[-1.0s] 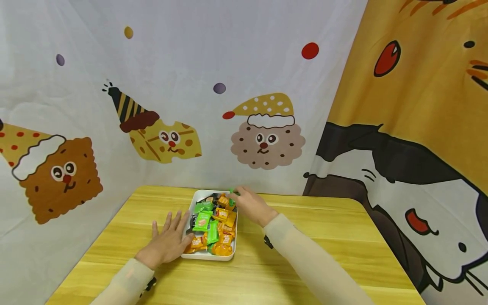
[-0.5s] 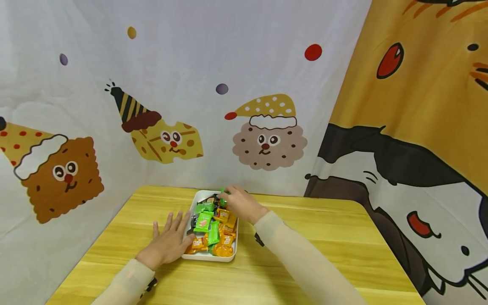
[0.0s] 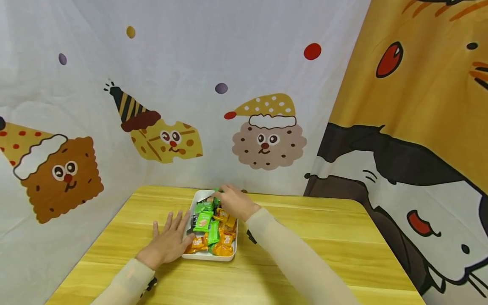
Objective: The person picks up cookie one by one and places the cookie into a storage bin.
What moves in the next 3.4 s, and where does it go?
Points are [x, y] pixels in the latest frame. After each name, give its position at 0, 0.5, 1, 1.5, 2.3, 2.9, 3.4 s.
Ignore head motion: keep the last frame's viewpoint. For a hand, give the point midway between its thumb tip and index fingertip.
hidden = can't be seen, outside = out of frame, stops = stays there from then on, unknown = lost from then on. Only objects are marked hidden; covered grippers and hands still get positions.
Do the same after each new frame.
green wrapped cookie: [217, 195] [206, 199] [202, 201] stops
right hand: [216, 200] [207, 200] [203, 200] [205, 201] [224, 206] [258, 218] [289, 226]

